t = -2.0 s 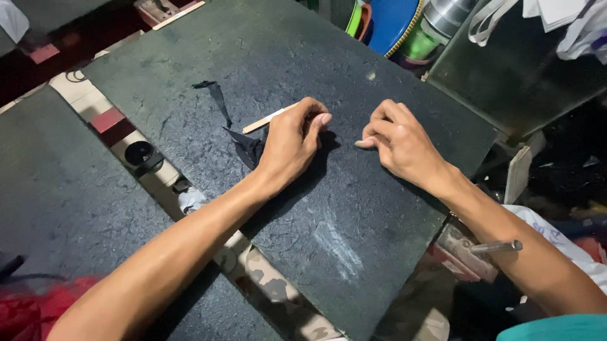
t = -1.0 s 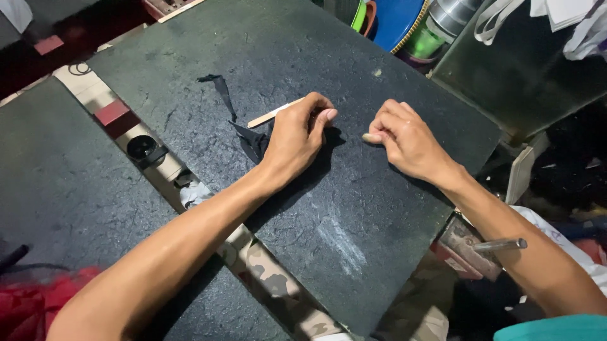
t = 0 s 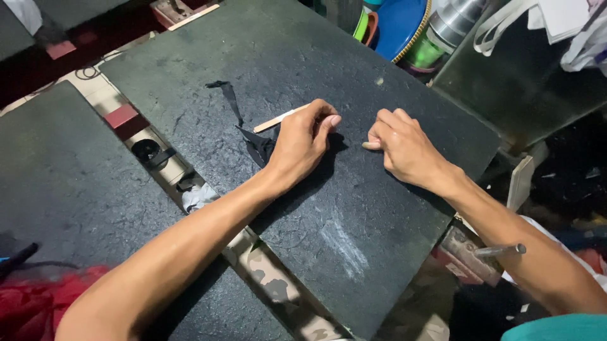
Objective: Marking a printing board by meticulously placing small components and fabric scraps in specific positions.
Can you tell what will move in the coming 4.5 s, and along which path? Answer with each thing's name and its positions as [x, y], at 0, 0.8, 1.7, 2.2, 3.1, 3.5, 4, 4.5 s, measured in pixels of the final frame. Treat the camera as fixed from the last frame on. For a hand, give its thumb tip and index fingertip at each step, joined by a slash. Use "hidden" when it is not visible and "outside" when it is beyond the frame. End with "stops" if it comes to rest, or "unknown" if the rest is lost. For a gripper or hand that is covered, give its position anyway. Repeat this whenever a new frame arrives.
right hand: [380, 137]/[381, 149] [383, 138]/[384, 152] [381, 129]/[383, 125] [373, 140]/[371, 146] [378, 139]/[378, 146] [374, 147]/[374, 146] [379, 139]/[379, 149] [378, 141]/[387, 151]

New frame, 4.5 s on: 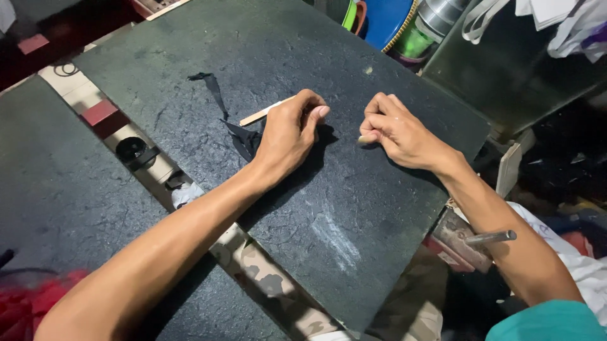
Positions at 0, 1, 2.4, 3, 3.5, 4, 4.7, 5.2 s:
left hand: [323, 106]/[325, 110] [323, 105]/[324, 110] [323, 105]/[323, 109] [323, 105]/[324, 109] [322, 107]/[322, 109] [324, 106]/[325, 109] [326, 132]/[361, 112] [384, 184]/[393, 184]
right hand: [367, 132]/[377, 141] [362, 138]/[364, 141] [370, 133]/[367, 133] [367, 137]/[367, 142] [372, 134]/[378, 142] [388, 111]/[389, 124] [469, 121]/[439, 92] [413, 199]/[406, 185]

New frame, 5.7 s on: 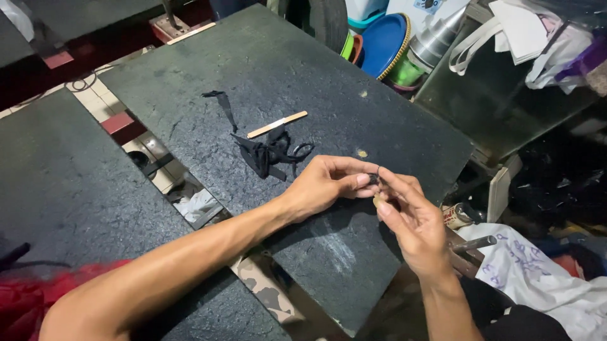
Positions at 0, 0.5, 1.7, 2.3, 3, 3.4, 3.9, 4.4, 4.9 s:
small black scrap: [374, 178] [372, 176] [372, 175] [370, 171] [367, 172] [355, 154] hidden hidden hidden
left hand: [371, 179]/[380, 169] [376, 185]/[379, 160] [369, 179]/[375, 160] [368, 176]/[375, 158] [367, 175]/[372, 157] [351, 152]/[356, 150] [343, 140]/[345, 134] [335, 129]/[340, 141] [335, 130]/[341, 142]
right hand: [381, 206]/[384, 170] [376, 211]/[379, 165] [387, 202]/[383, 169] [381, 202]/[382, 172] [378, 206]/[374, 176] [383, 215]/[369, 179] [441, 176]/[427, 157] [374, 152]/[364, 151] [366, 147]/[366, 152]

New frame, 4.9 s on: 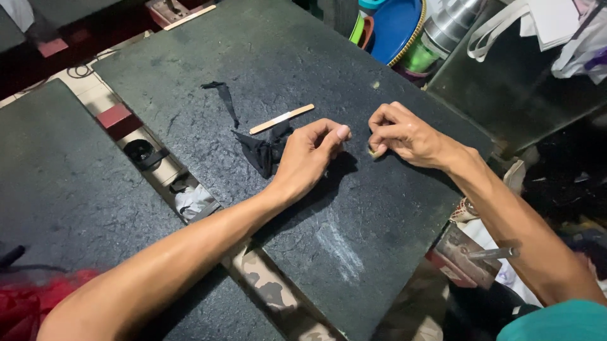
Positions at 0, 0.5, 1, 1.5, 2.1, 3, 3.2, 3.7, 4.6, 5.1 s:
right hand: [376, 144]/[375, 150] [376, 141]/[385, 150] [390, 136]/[383, 127] [375, 149]/[374, 150] [376, 141]/[384, 150] [382, 151]/[383, 151] [382, 155]/[377, 146] [379, 151]/[377, 154] [382, 142]/[388, 150] [380, 144]/[375, 133]

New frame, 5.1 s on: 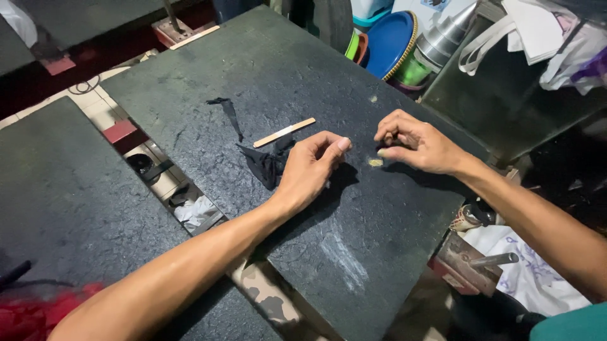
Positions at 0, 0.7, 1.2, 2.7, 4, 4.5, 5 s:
right hand: [379, 154]/[374, 143] [373, 153]/[385, 157] [375, 148]/[385, 153] [373, 151]/[377, 151] [382, 140]/[375, 128] [375, 148]/[375, 151] [378, 143]/[379, 147]

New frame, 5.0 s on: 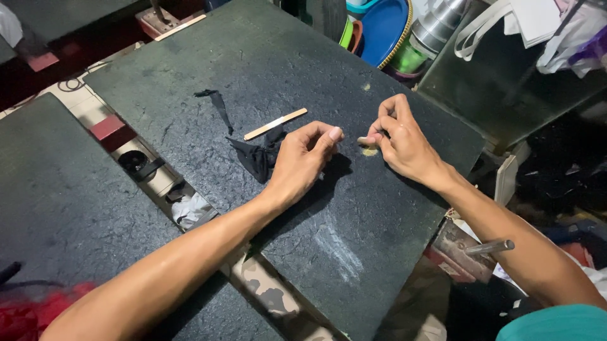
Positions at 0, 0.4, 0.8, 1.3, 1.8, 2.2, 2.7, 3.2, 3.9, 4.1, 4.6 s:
small black scrap: hidden hidden [396, 145] [377, 152] hidden hidden hidden [366, 155] [365, 156] hidden hidden
left hand: [339, 128]/[344, 141] [340, 129]/[345, 139] [345, 146]/[352, 127] [353, 144]/[358, 133] [364, 166]/[373, 159] [367, 166]/[378, 164] [359, 158]/[368, 155] [359, 158]/[367, 148] [366, 162]/[372, 150] [363, 160]/[371, 149] [363, 156]/[373, 146]
right hand: [373, 133]/[374, 137] [378, 111]/[386, 118] [375, 146]/[390, 87] [360, 147]/[393, 138] [367, 147]/[381, 112] [368, 157]/[377, 113] [350, 170]/[378, 121] [362, 161]/[380, 121] [368, 148]/[377, 116] [372, 138]/[378, 115] [366, 154]/[372, 120]

